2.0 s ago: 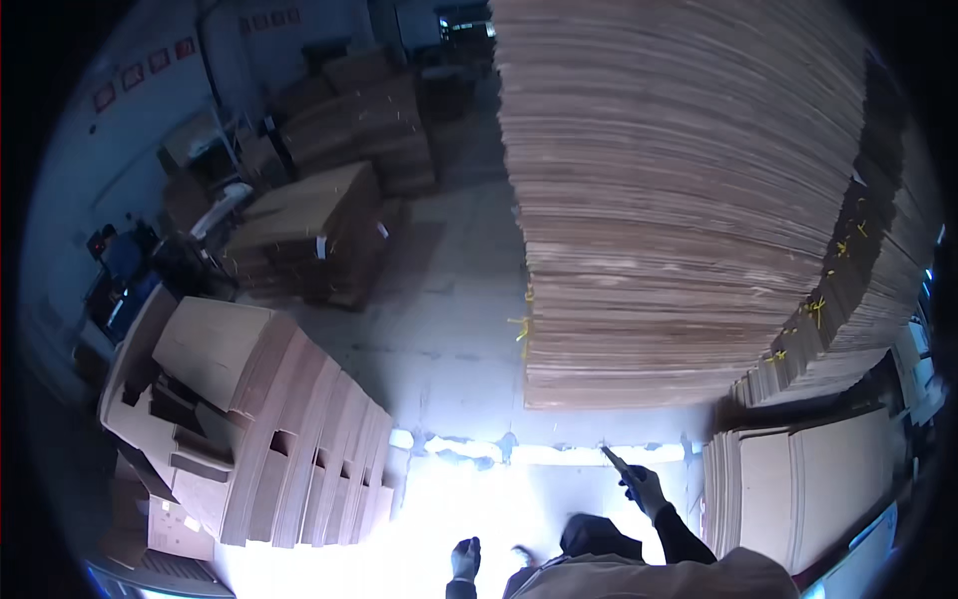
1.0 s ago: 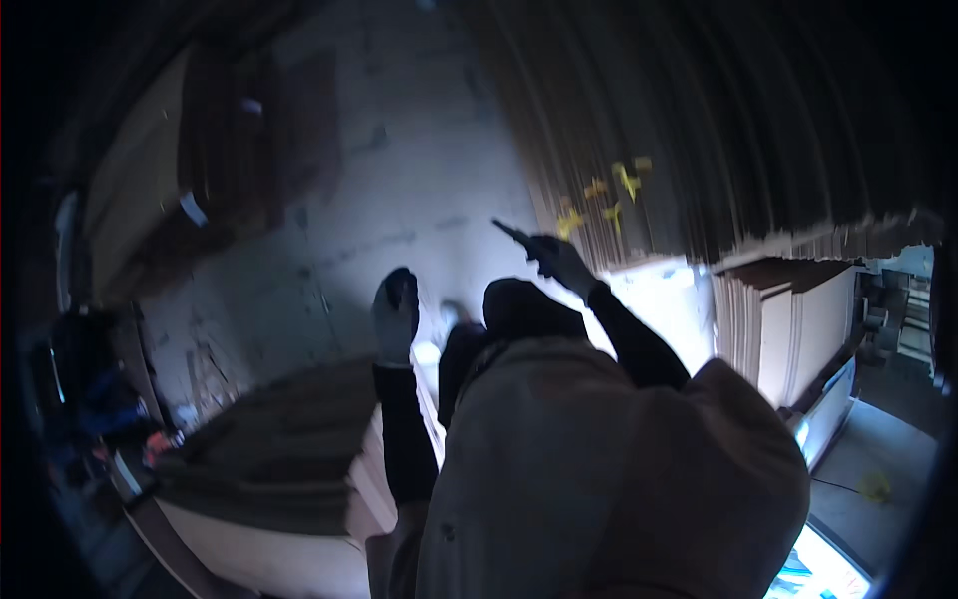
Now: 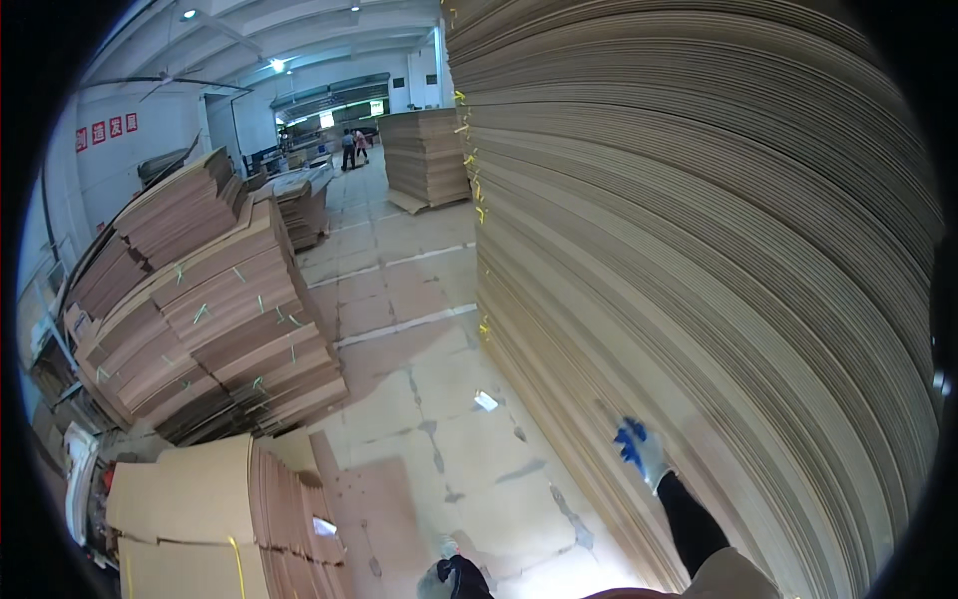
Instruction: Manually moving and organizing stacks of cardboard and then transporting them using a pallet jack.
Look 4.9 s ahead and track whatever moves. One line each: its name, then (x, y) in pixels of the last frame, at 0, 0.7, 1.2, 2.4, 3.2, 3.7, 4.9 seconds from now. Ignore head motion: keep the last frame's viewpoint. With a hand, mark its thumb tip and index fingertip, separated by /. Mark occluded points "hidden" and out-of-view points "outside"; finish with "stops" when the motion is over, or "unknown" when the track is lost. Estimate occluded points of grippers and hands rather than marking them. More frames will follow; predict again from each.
utility knife: (617, 425) (507, 131) (471, 66) (446, 95) hidden hidden (448, 20)
left hand: (456, 571)/(446, 567) (457, 243)/(455, 238) (456, 115)/(449, 108) (470, 93)/(476, 90) stops
right hand: (628, 430)/(623, 424) (519, 139)/(510, 124) (476, 71)/(470, 61) (446, 98)/(445, 92) (435, 38)/(436, 33) (438, 36)/(438, 31) (450, 24)/(450, 20)

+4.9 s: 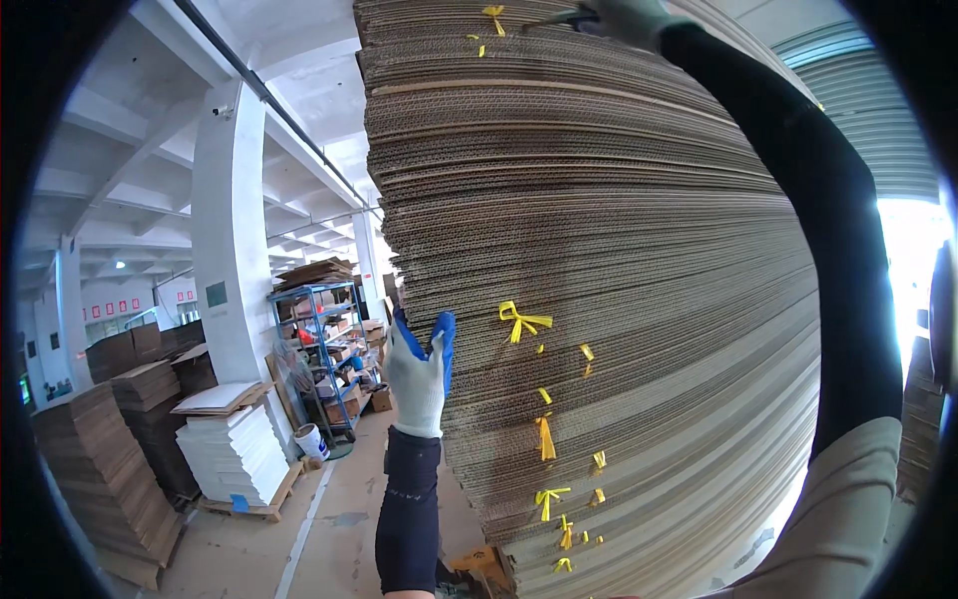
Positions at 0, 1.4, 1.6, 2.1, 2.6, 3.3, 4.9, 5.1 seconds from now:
utility knife: (569, 18) hidden hidden (551, 10) outside hidden hidden hidden
left hand: (436, 328)/(410, 310) (457, 335)/(412, 308) (451, 335)/(404, 310) unknown
right hand: (576, 29)/(599, 24) outside outside (569, 11)/(562, 6) outside outside outside outside

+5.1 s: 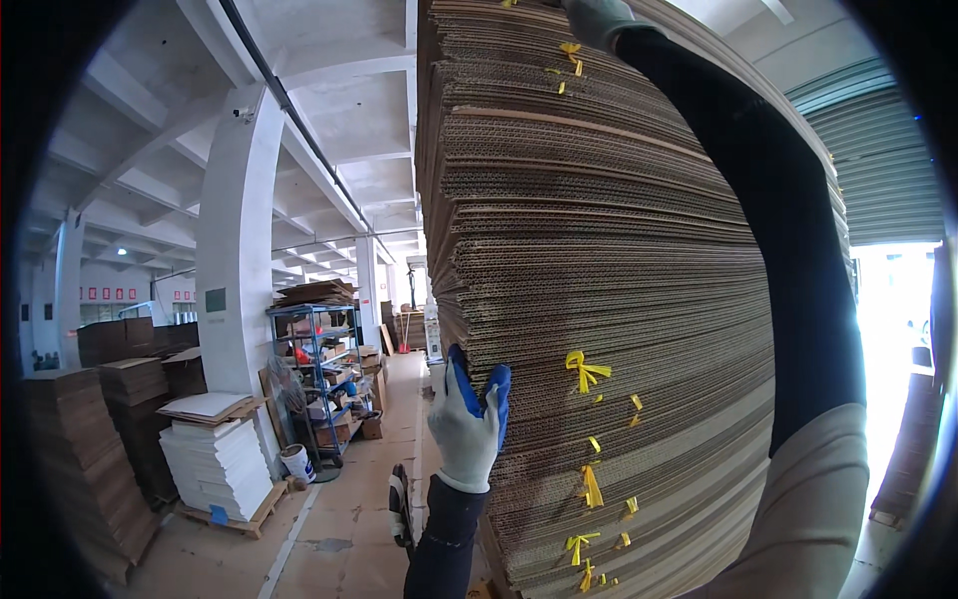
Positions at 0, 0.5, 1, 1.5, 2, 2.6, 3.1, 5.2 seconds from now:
utility knife: hidden hidden (654, 14) (745, 334) outside outside outside (377, 496)
left hand: (498, 383)/(457, 349) (499, 384)/(459, 351) (487, 382)/(453, 350) (489, 390)/(471, 368) outside unknown
right hand: (575, 13)/(566, 0) (600, 0)/outside (668, 25)/(671, 13) (779, 361)/(773, 339) outside outside outside (379, 495)/(377, 499)

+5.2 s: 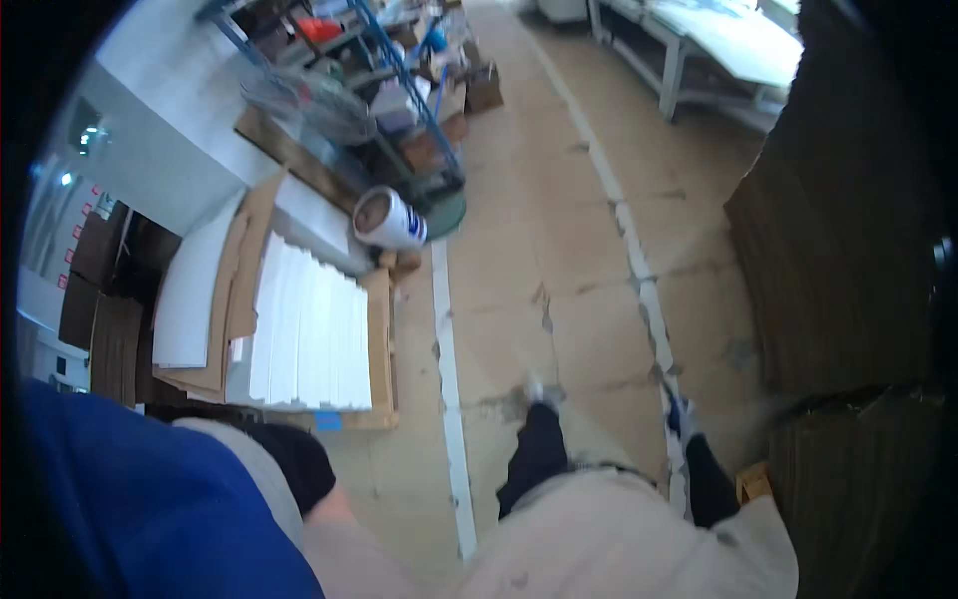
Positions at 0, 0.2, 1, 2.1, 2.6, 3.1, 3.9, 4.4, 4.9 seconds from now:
utility knife: (671, 398) (662, 354) (603, 169) (584, 57) (560, 18) outside outside (619, 4) (649, 8)
right hand: (678, 400)/(670, 405) (673, 357)/(663, 357) (606, 168)/(603, 174) (584, 52)/(583, 56) (559, 14)/(558, 17) outside outside (613, 3)/(610, 3) (596, 1)/(593, 4)

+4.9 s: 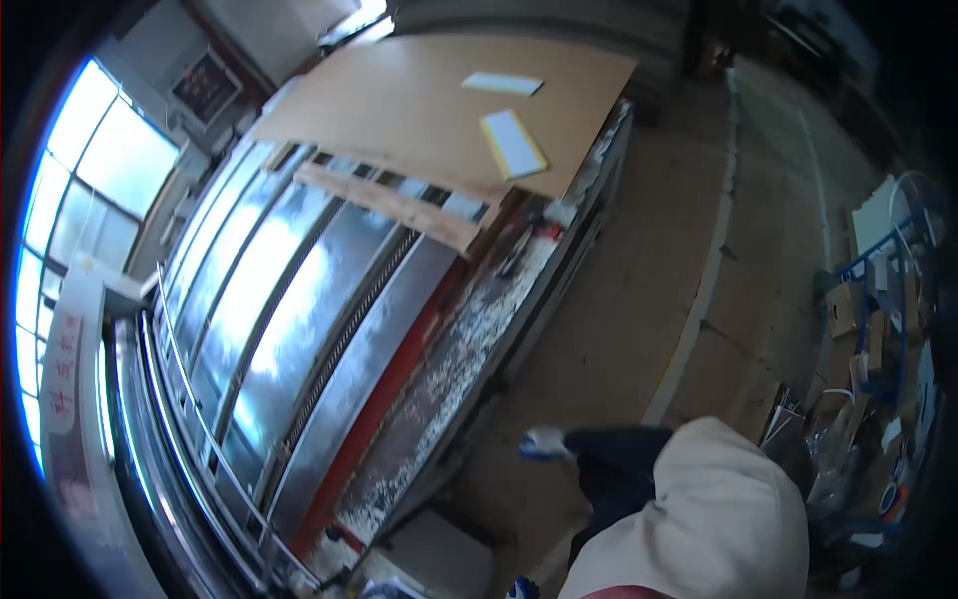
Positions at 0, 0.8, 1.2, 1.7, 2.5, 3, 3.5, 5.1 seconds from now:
left hand: (530, 568)/(535, 572) (528, 560)/(529, 563) (585, 520)/(573, 528) (641, 408)/(630, 417) (725, 228)/(712, 239) (760, 184)/(751, 192) (768, 151)/(763, 159) (792, 88)/(791, 90)
right hand: (520, 451)/(534, 454) (702, 469)/(700, 472) (735, 421)/(732, 424) (763, 406)/(760, 412) (799, 313)/(793, 313) (817, 234)/(810, 235) (829, 237)/(823, 238) (831, 159)/(828, 160)

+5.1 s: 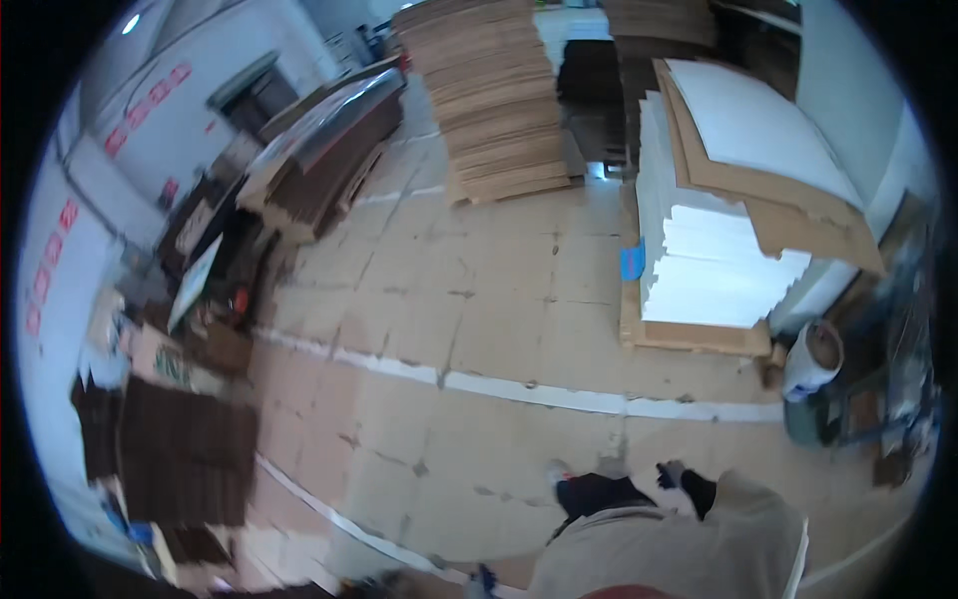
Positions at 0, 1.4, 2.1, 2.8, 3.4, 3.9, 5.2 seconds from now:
left hand: (469, 561)/(480, 565) (314, 345)/(314, 352) (327, 279)/(327, 290) (341, 275)/(342, 279) (389, 303)/(385, 306) (545, 383)/(541, 378) (845, 487)/(838, 481)
right hand: (656, 459)/(654, 464) (428, 282)/(428, 286) (405, 301)/(401, 309) (380, 358)/(378, 360) (405, 434)/(401, 430) (437, 508)/(435, 503) outside

